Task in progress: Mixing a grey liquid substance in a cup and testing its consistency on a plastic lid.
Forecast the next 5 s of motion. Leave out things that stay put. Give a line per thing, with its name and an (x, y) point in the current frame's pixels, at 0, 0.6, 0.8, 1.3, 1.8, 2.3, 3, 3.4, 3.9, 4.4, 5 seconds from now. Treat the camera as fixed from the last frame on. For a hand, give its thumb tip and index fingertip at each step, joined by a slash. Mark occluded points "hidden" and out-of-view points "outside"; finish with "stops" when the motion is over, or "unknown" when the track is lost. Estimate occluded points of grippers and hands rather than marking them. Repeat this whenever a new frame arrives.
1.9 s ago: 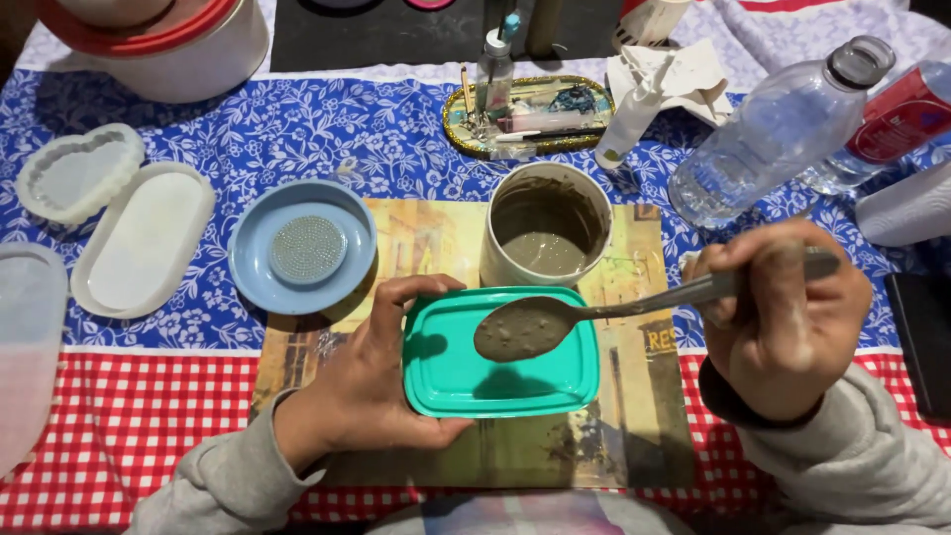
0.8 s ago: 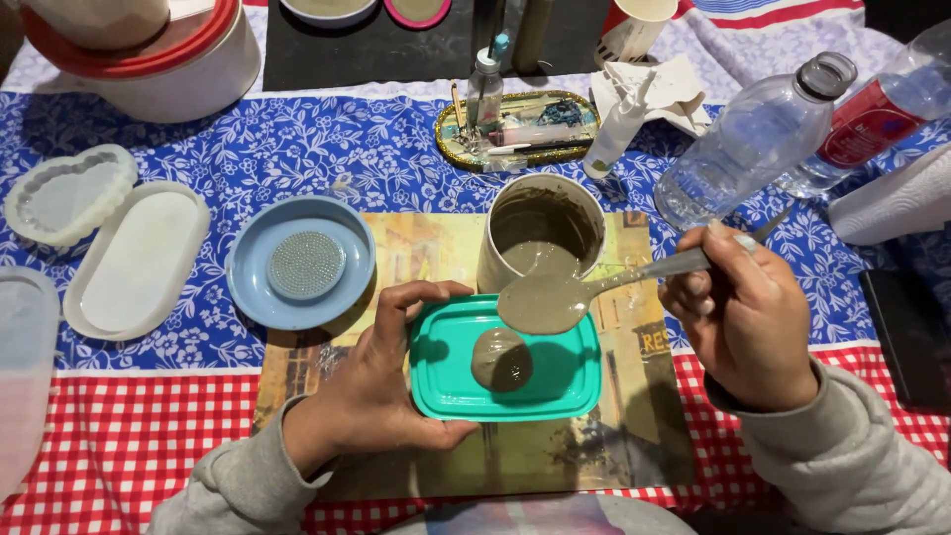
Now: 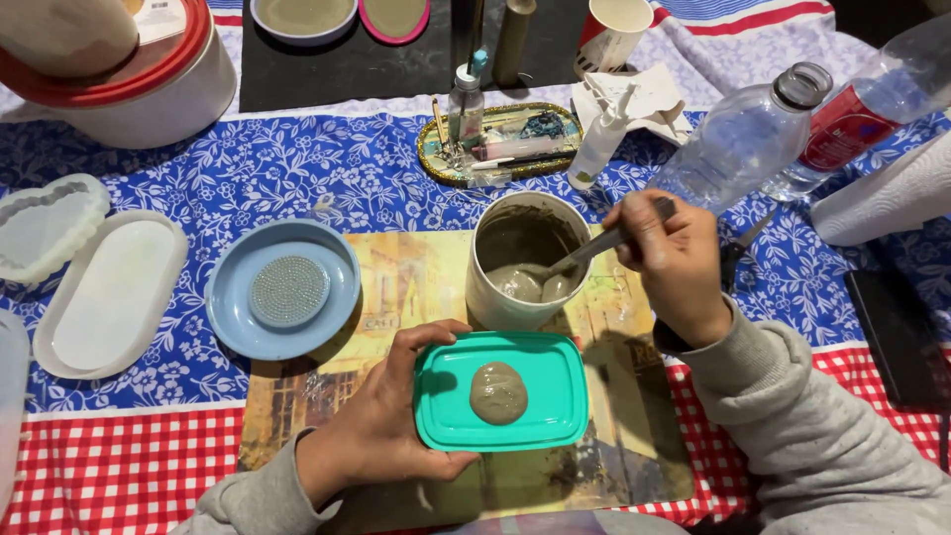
green rectangular plastic lid: (501, 391) (497, 390) (496, 389) (496, 387) (498, 385) (499, 388) (498, 390) (497, 392) (497, 391) (497, 393) (513, 409)
metal spoon: (594, 245) (609, 221) (613, 218) (642, 227) (614, 354) (626, 378) (626, 388) (636, 379) (653, 403) (654, 305) (578, 248)
left hand: (470, 454)/(450, 336) (469, 455)/(447, 342) (470, 454)/(446, 341) (468, 451)/(444, 338) (469, 452)/(441, 336) (469, 457)/(441, 337) (467, 460)/(439, 339) (469, 461)/(438, 341) (468, 464)/(437, 342) (469, 461)/(438, 343) (478, 472)/(452, 353)
right hand: (631, 201)/(610, 228) (689, 173)/(665, 196) (694, 168)/(669, 192) (740, 166)/(707, 195) (719, 319)/(679, 322) (733, 385)/(684, 360) (735, 401)/(685, 369) (749, 389)/(705, 365) (780, 422)/(710, 391) (771, 243)/(733, 279) (607, 211)/(596, 225)

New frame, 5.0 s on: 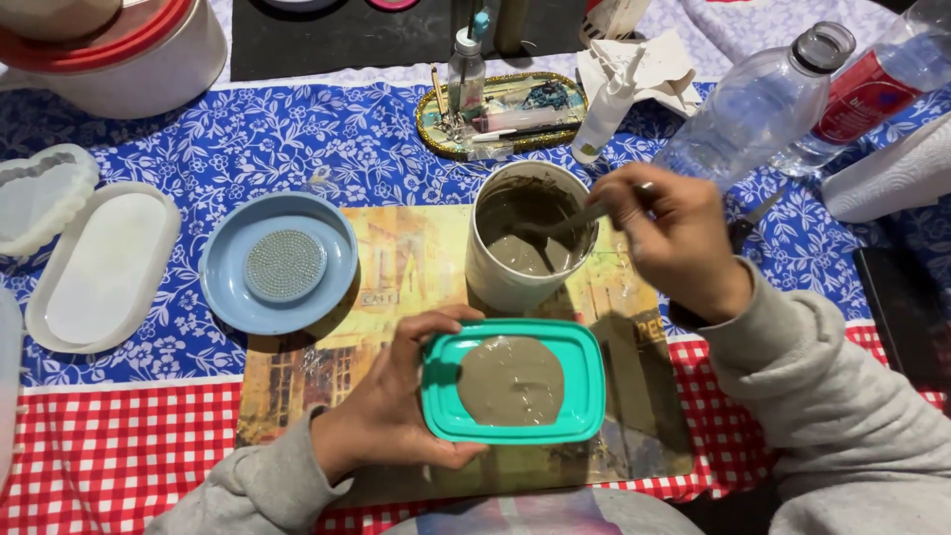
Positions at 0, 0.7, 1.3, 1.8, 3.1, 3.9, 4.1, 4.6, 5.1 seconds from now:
green rectangular plastic lid: (513, 382) (526, 389) (519, 379) (513, 375) (499, 355) (500, 362) stops
metal spoon: (584, 217) (619, 198) (628, 191) (630, 191) (611, 366) (595, 374) stops
left hand: (476, 445)/(451, 324) (492, 452)/(467, 336) (487, 447)/(465, 334) (484, 442)/(459, 324) (476, 426)/(436, 307) (478, 431)/(441, 315) stops
right hand: (616, 178)/(604, 193) (708, 146)/(677, 172) (722, 141)/(689, 168) (723, 142)/(693, 168) (710, 373)/(665, 344) (681, 397)/(644, 362) stops

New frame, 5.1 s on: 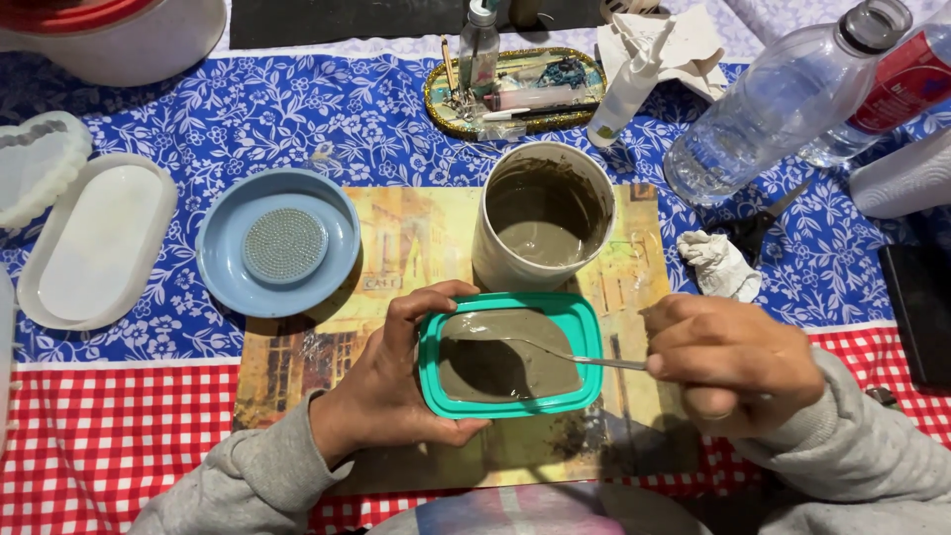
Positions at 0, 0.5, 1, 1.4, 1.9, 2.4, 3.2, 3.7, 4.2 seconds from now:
metal spoon: (606, 363) (675, 367) (696, 361) (704, 363) (704, 367) (676, 377) (709, 309) (721, 293) (651, 195)
left hand: (480, 424)/(452, 307) (477, 423)/(445, 303) (476, 423)/(445, 307) (478, 423)/(447, 307) (477, 425)/(448, 309) (478, 428)/(450, 312) (472, 419)/(443, 296) (484, 424)/(458, 303) (487, 419)/(481, 306)
right hand: (699, 405)/(659, 361) (798, 397)/(728, 350) (800, 377)/(739, 342) (801, 389)/(740, 348) (809, 402)/(743, 356) (800, 409)/(732, 361) (865, 297)/(788, 279) (891, 260)/(811, 257) (742, 162)/(707, 184)

